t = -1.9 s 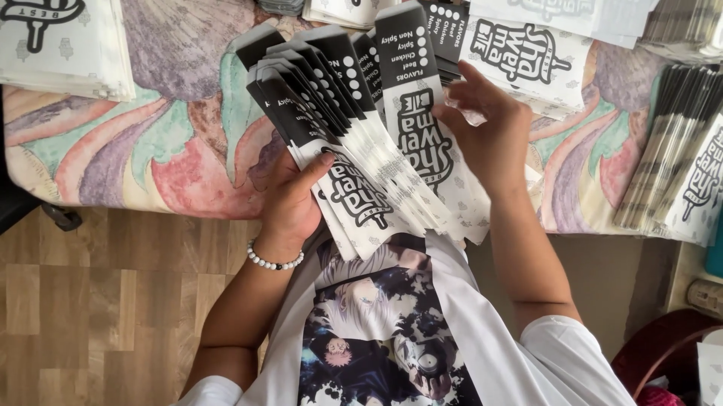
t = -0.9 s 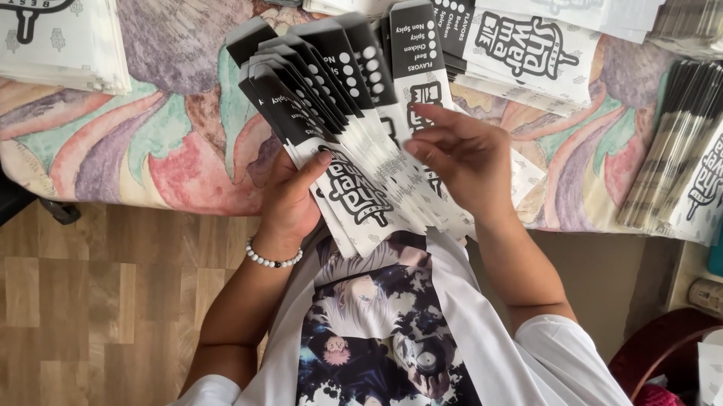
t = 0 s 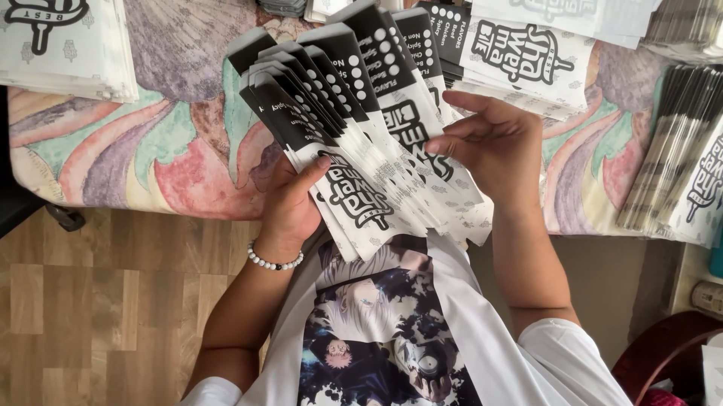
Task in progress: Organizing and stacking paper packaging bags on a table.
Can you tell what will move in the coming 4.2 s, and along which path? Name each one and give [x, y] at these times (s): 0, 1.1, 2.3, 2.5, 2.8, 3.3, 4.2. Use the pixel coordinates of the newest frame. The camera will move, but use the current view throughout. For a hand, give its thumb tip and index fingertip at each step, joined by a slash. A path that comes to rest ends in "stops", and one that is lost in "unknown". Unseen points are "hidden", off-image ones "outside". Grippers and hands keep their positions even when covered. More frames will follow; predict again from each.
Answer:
right hand: [421, 151]/[443, 103] [419, 150]/[439, 121] [412, 153]/[424, 112] [404, 169]/[411, 134] [438, 141]/[451, 105] [434, 143]/[448, 107] [453, 114]/[467, 75]

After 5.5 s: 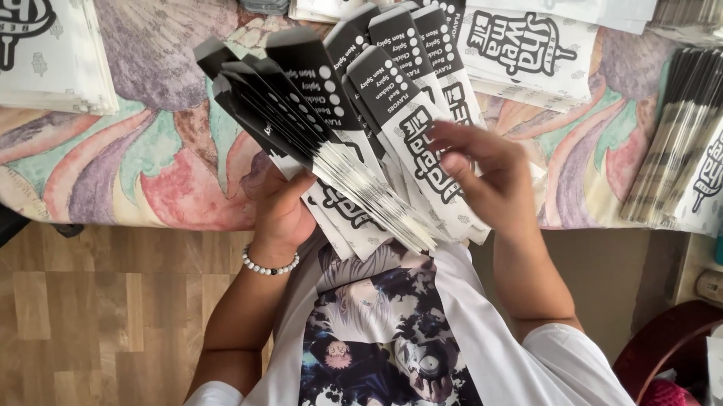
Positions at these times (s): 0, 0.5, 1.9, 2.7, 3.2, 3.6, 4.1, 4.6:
bundle of black-and-white shawarma paper bags: [322, 149] [333, 149] [328, 150] [337, 154] [330, 158] [328, 156] stops
left hand: [314, 168]/[312, 136] [314, 169]/[316, 136] [315, 164]/[315, 133] [320, 173]/[320, 150] [318, 165]/[319, 135] [320, 166]/[318, 133] [316, 165]/[314, 133] [317, 169]/[316, 139]
right hand: [433, 155]/[431, 127] [396, 176]/[400, 130] [427, 110]/[453, 85] [396, 172]/[417, 138] [388, 171]/[397, 130] [414, 139]/[429, 104] [426, 145]/[447, 94] [378, 189]/[385, 151]

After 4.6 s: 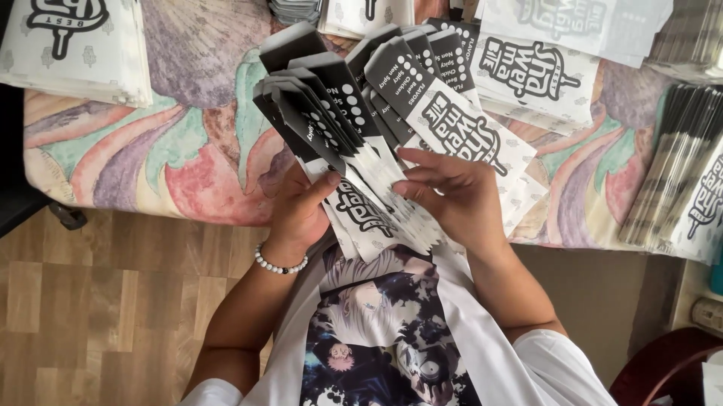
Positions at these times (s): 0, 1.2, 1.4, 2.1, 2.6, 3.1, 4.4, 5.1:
bundle of black-and-white shawarma paper bags: [350, 156] [349, 156] [351, 156] [346, 161] [343, 162] [345, 158] [349, 155] [228, 142]
left hand: [334, 171]/[335, 144] [331, 176]/[334, 156] [332, 173]/[335, 151] [334, 172]/[335, 143] [330, 170]/[331, 144] [338, 170]/[306, 195] [324, 177]/[325, 158] [227, 152]/[218, 130]
right hand: [394, 192]/[402, 156] [483, 112]/[495, 108] [438, 159]/[473, 99] [433, 148]/[460, 110] [465, 135]/[480, 98] [438, 153]/[452, 128] [407, 197]/[424, 163] [474, 148]/[500, 115]

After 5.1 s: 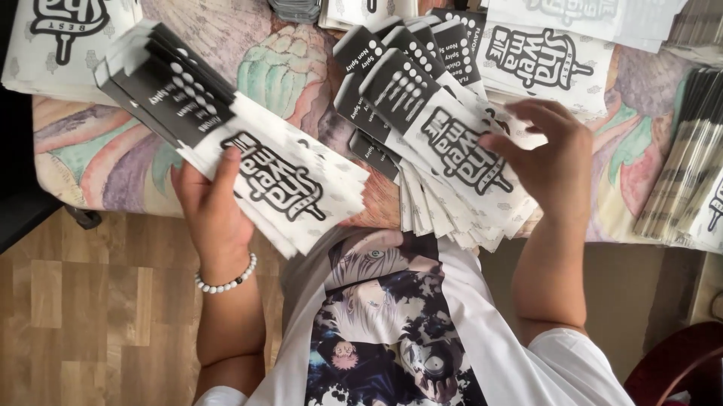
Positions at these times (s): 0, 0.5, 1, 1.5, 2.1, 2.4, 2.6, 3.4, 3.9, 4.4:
bundle of black-and-white shawarma paper bags: [232, 141] [243, 142] [202, 126] [651, 141] [627, 159] stops
pile of black-and-white shawarma paper bags: [432, 138] [415, 143] [417, 149] [417, 149] [416, 152] [408, 159] [402, 154] [497, 95] [526, 107] [520, 130]
left hand: [230, 151]/[221, 129] [234, 133]/[193, 107] [213, 141]/[143, 85] [485, 229]/[535, 116] [396, 210]/[487, 131] [392, 213]/[471, 143] [396, 184]/[484, 145] [522, 208]/[485, 90] [531, 217]/[488, 42] [522, 215]/[499, 72]
right hand: [480, 141]/[508, 107] [423, 167]/[459, 96] [460, 167]/[477, 91] [648, 168]/[697, 131] [487, 164]/[507, 108] [451, 183]/[455, 111] [450, 183]/[439, 114] [472, 185]/[496, 113] [532, 230]/[580, 119] [660, 170]/[715, 134]

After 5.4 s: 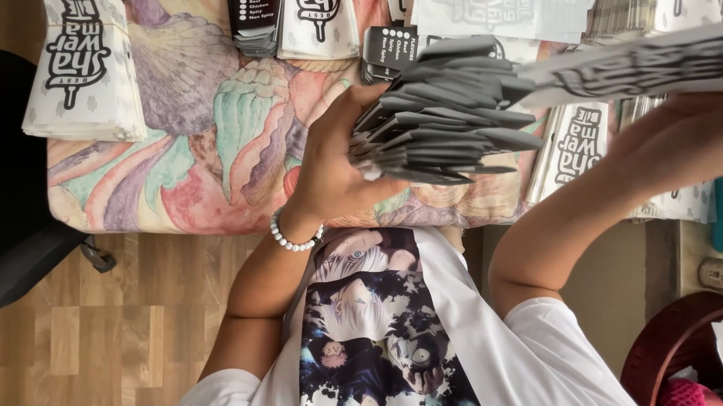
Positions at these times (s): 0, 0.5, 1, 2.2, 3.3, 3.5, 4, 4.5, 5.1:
pile of black-and-white shawarma paper bags: [441, 118] [438, 121] [451, 117] [449, 110] [439, 129] [436, 123] [444, 103] [455, 100] [458, 99]
left hand: [415, 166]/[390, 97] [415, 149]/[388, 98] [438, 184]/[399, 72] [447, 185]/[385, 51] [435, 160]/[402, 81] [432, 151]/[398, 78] [433, 147]/[404, 67] [441, 139]/[413, 70] [444, 135]/[419, 83]

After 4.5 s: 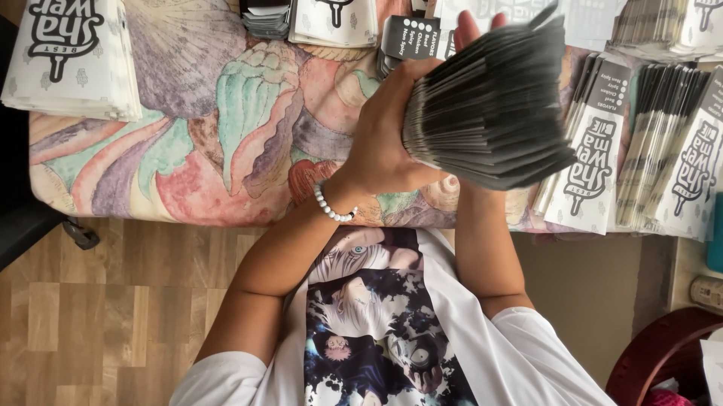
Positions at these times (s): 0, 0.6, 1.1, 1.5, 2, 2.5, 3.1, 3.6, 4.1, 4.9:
pile of black-and-white shawarma paper bags: [483, 107] [487, 106] [491, 140] [499, 115] [443, 155] [439, 147] [433, 147] stops
left hand: [465, 147]/[444, 72] [468, 143]/[449, 87] [456, 134]/[446, 119] [438, 169]/[443, 160] [414, 204]/[413, 148] [380, 165]/[400, 116] [408, 189]/[441, 93] [426, 185]/[423, 117] [419, 182]/[420, 125] [398, 150]/[419, 108]
right hand: [548, 104]/[517, 17] [518, 105]/[496, 29] [565, 122]/[537, 80] [542, 147]/[508, 133] [441, 135]/[425, 124] [441, 192]/[448, 101] [443, 192]/[441, 108] [424, 198]/[440, 111] [421, 179]/[437, 111] [416, 82]/[411, 40]

